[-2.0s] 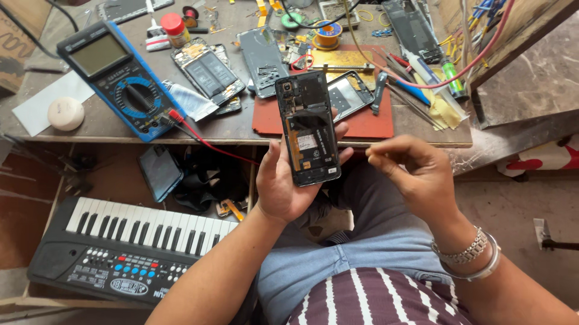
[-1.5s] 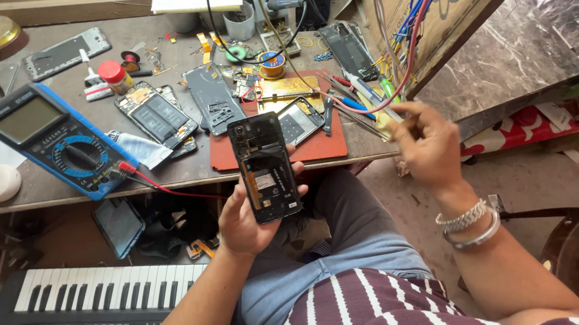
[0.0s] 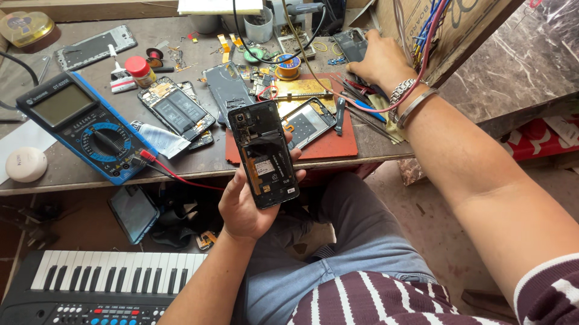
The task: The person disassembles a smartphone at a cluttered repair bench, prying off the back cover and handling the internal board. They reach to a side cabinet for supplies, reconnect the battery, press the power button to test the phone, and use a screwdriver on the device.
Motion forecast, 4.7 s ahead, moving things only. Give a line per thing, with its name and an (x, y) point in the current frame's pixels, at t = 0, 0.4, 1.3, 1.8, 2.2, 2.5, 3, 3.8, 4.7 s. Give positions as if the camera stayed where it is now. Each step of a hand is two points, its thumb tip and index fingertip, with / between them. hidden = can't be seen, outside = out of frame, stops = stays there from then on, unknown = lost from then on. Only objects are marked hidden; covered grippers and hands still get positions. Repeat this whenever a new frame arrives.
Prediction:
black smartphone with exposed internals: (263, 154) (260, 153) (263, 153) (264, 154) (264, 154) (266, 155) (267, 155) (268, 155) (235, 145)
dark phone back cover: (355, 47) (355, 45) (352, 39) (337, 50) (333, 52) (332, 51) (329, 55) (330, 59) (310, 126)
left hand: (237, 171)/(269, 131) (233, 170)/(266, 129) (237, 170)/(269, 131) (239, 171)/(270, 132) (238, 171)/(270, 132) (239, 171)/(273, 132) (240, 173)/(274, 134) (243, 172)/(274, 131) (204, 164)/(238, 121)
right hand: (348, 67)/(372, 36) (348, 64)/(371, 30) (352, 58)/(366, 22) (345, 65)/(343, 23) (344, 67)/(337, 24) (343, 67)/(333, 22) (336, 72)/(322, 31) (339, 77)/(331, 30) (331, 139)/(318, 97)

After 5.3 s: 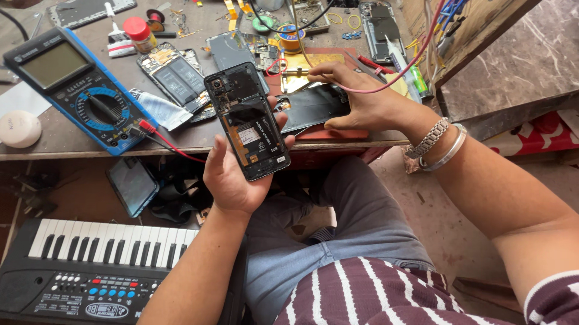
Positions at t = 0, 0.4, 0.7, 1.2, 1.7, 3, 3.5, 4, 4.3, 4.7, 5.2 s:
black smartphone with exposed internals: (247, 121) (262, 127) (263, 128) (263, 129) (263, 129) (263, 130) (269, 133) (271, 135) (272, 136) (275, 136) (263, 130)
pale yellow cloth: (398, 87) (398, 87) (413, 112) (422, 97) (380, 57) (354, 59) stops
silver screwdriver with pink cap: hidden hidden hidden hidden hidden (401, 51) (400, 94) (374, 99) (370, 99) (378, 101) (377, 123)
left hand: (214, 137)/(251, 95) (232, 143)/(265, 101) (233, 145)/(268, 103) (233, 143)/(267, 103) (233, 144)/(268, 103) (233, 145)/(269, 103) (239, 148)/(274, 108) unknown
right hand: (327, 128)/(312, 73) (396, 81)/(396, 63) (392, 87)/(395, 78) (421, 76)/(416, 68) (387, 44)/(378, 37) (402, 65)/(406, 57) (397, 96)/(414, 74) (357, 111)/(405, 78) (355, 111)/(399, 80) (359, 112)/(407, 82) (355, 135)/(414, 105)

